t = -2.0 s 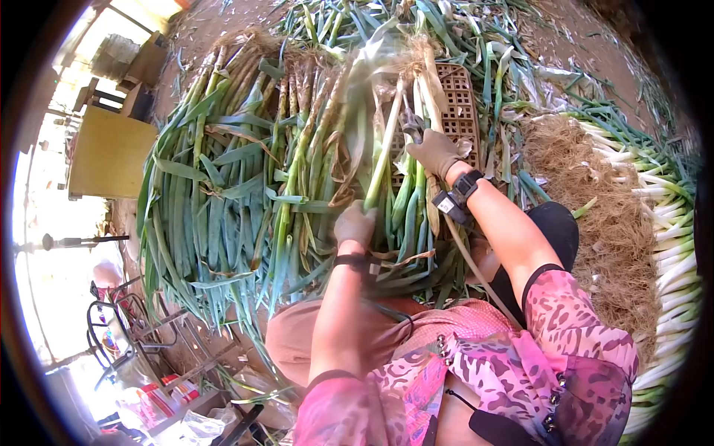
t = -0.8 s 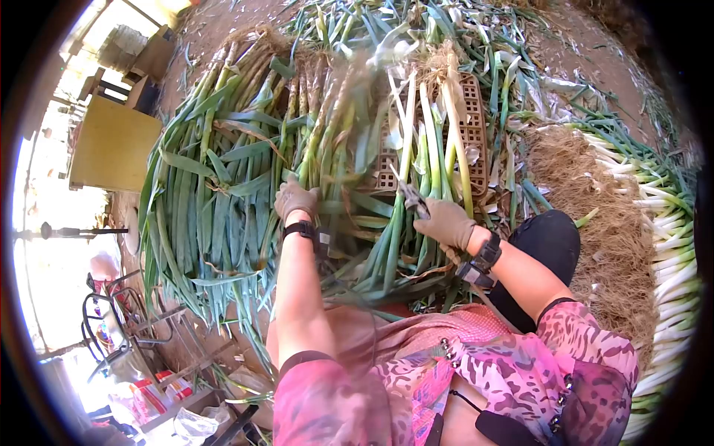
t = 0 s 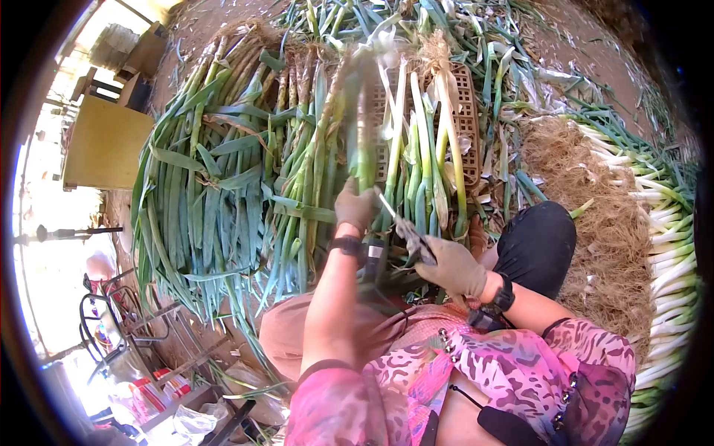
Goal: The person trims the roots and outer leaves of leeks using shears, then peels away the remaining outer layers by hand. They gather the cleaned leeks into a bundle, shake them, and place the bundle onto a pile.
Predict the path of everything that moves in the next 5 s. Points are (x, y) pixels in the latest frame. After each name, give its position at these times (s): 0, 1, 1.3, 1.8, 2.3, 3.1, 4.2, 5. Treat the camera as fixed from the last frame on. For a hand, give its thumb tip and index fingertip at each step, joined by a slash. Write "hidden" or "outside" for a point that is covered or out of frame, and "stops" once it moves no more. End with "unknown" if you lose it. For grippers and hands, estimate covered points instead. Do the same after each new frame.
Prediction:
metal trimming tool with hose: (411, 236) (403, 183) (398, 184) (396, 164) (437, 184) (401, 225) (395, 163) (423, 165)
leek: (363, 154) (373, 163) (378, 166) (370, 165) (390, 162) (390, 162) hidden hidden
leek: hidden hidden hidden (317, 142) (320, 138) (358, 157) (372, 148) (394, 149)
left hand: (372, 189)/(356, 176) (382, 195)/(372, 190) (389, 201)/(378, 192) (369, 196)/(373, 193) (331, 159)/(317, 155) (341, 203)/(323, 192) (365, 179)/(358, 188) (365, 175)/(369, 188)
right hand: (419, 262)/(423, 245) (405, 205)/(416, 198) (404, 209)/(417, 201) (402, 186)/(414, 190) (437, 206)/(448, 200) (412, 253)/(422, 241) (400, 186)/(411, 186) (419, 185)/(431, 180)

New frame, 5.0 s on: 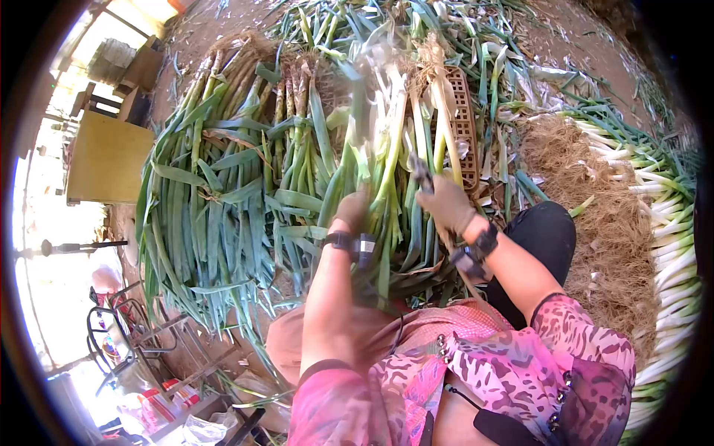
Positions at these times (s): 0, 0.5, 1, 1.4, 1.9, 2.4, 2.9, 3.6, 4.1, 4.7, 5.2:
metal trimming tool with hose: (421, 173) (413, 140) (393, 198) (385, 210) (382, 139) (376, 171) (363, 124) (375, 166) (380, 169) (403, 189) (387, 190)
leek: (390, 158) (391, 156) (368, 151) stops
leek: (354, 139) (354, 139) (356, 146) (347, 152) (354, 160) (358, 159) (356, 154) (354, 146) (354, 146) hidden hidden
leek: hidden hidden hidden hidden hidden hidden (298, 141) (294, 138) (322, 130) (350, 135) (350, 135)
leek: hidden hidden hidden hidden hidden hidden hidden hidden (303, 133) (333, 126) (348, 130)
left hand: (364, 184)/(369, 197) (376, 188)/(373, 197) (357, 181)/(345, 176) (348, 185)/(345, 181) (360, 191)/(354, 191) (362, 194)/(356, 192) (361, 192)/(354, 193) (312, 160)/(300, 159) (325, 154)/(317, 153) (339, 161)/(338, 163) (349, 164)/(335, 161)
right hand: (417, 193)/(429, 187) (410, 163)/(426, 158) (398, 222)/(405, 212) (396, 231)/(405, 222) (382, 161)/(395, 160) (383, 188)/(397, 182) (363, 148)/(379, 147) (383, 188)/(397, 182) (385, 191)/(396, 183) (408, 216)/(418, 205) (393, 215)/(403, 206)

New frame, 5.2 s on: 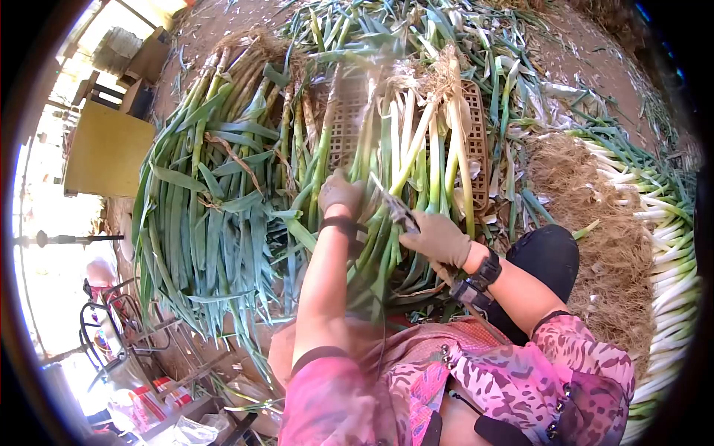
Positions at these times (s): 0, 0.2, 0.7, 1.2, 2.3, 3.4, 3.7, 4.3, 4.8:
metal trimming tool with hose: (398, 211) (385, 216) (375, 199) (365, 134) (370, 196) (362, 182) (362, 174) (373, 178) (363, 107)
leek: (361, 145) (355, 151) (347, 157) (346, 163) (350, 144) stops
thick leek: (325, 145) (325, 145) (325, 145) (325, 145) (317, 157) (330, 154) (327, 158) (338, 162) (340, 155)
left hand: (359, 179)/(344, 175) (352, 180)/(339, 176) (355, 184)/(344, 188) (356, 192)/(347, 194) (318, 191)/(305, 188) (333, 188)/(319, 177) (328, 201)/(318, 196) (343, 209)/(333, 210) (341, 210)/(332, 210)
right hand: (404, 238)/(414, 228) (395, 238)/(407, 228) (383, 221)/(396, 216) (367, 156)/(379, 157) (381, 221)/(393, 217) (367, 204)/(381, 201) (368, 198)/(381, 194) (379, 195)/(390, 191) (359, 120)/(374, 123)

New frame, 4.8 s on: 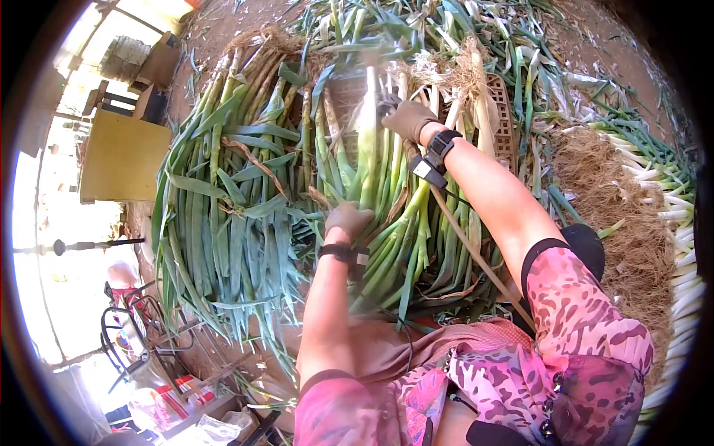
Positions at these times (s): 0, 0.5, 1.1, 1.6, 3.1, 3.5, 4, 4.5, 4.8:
metal trimming tool with hose: (387, 106) (405, 185) (529, 161) hidden hidden hidden hidden hidden hidden
thick leek: (367, 159) (353, 157) (245, 168) (442, 158) hidden hidden hidden hidden hidden
bundle of cleaned leeks: hidden hidden (467, 177) (481, 158) (627, 346) (643, 336) (648, 359) (617, 360) (633, 403)
left hand: (368, 213)/(358, 213) (359, 216)/(353, 210) (300, 224)/(293, 211) (434, 199)/(417, 189) (574, 352)/(574, 303) (608, 329)/(600, 274) (612, 343)/(615, 301) (589, 367)/(599, 334) (562, 415)/(588, 372)
right hand: (385, 120)/(399, 122) (414, 208)/(425, 205) (524, 176)/(542, 165) (494, 146)/(500, 153) (633, 342)/(623, 278) unknown

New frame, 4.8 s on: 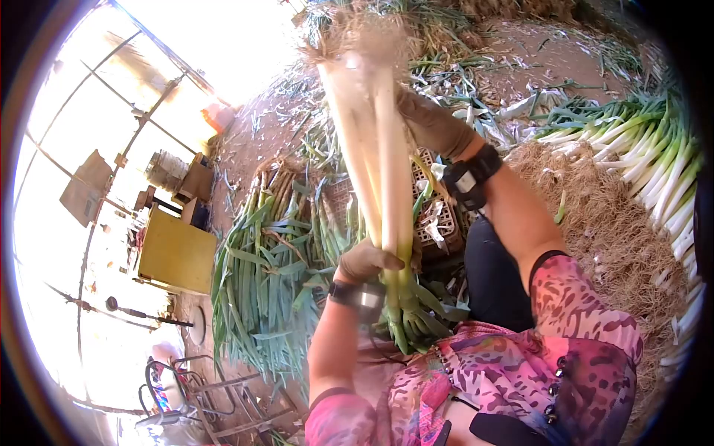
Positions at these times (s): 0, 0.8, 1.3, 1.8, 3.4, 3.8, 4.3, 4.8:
bundle of cleaned leeks: (388, 217) (380, 215) (405, 211) (422, 204) (120, 144) (99, 124) (287, 99) (522, 183)
strips of outer leek leaves: hidden (482, 91) (450, 100) (455, 199) (443, 129) hidden hidden hidden
left hand: (396, 267)/(417, 248) (394, 246)/(403, 238) (419, 229)/(407, 225) (429, 220)/(413, 216) (132, 141)/(124, 116) (118, 132)/(99, 92) (305, 106)/(300, 98) (503, 221)/(508, 204)
right hand: (388, 119)/(367, 104) (451, 43)/(444, 28) (436, 42)/(436, 40) (421, 150)/(433, 147) (439, 90)/(442, 73) (347, 237)/(346, 223) (429, 165)/(404, 128) (506, 183)/(506, 175)

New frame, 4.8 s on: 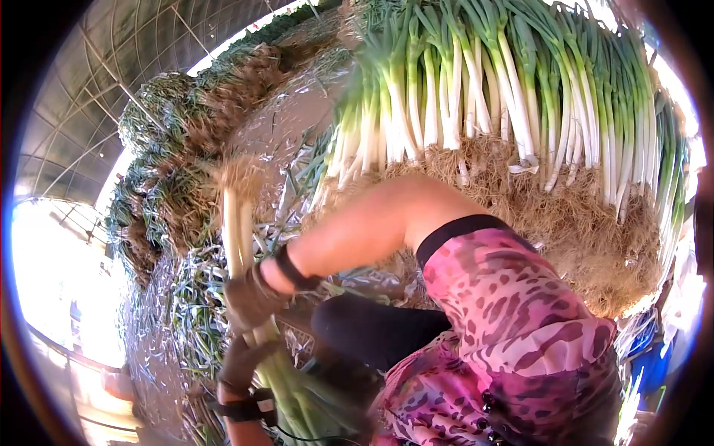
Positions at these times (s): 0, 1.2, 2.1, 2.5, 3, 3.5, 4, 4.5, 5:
bundle of cleaned leeks: (252, 312) (476, 94) hidden hidden hidden hidden hidden hidden hidden
loose green leek leaf: hidden hidden (277, 374) (231, 354) (261, 385) (264, 379) hidden hidden hidden
leek: hidden hidden hidden hidden (272, 369) (275, 371) (278, 372) (273, 361) (259, 353)
left hand: (270, 344)/(267, 327) (250, 351)/(251, 346) (301, 401)/(283, 402) (244, 377)/(243, 374) (286, 390)/(284, 393) (275, 388)/(279, 391) (274, 385)/(283, 385) (276, 398)/(274, 401) (265, 401)/(266, 403)
right hand: (253, 316)/(247, 313) (466, 79)/(484, 86) (294, 391)/(278, 366) (240, 346)/(241, 344) (284, 383)/(288, 374) (268, 378)/(271, 377) (254, 369)/(263, 370) (259, 369)/(264, 371) (245, 360)/(249, 361)

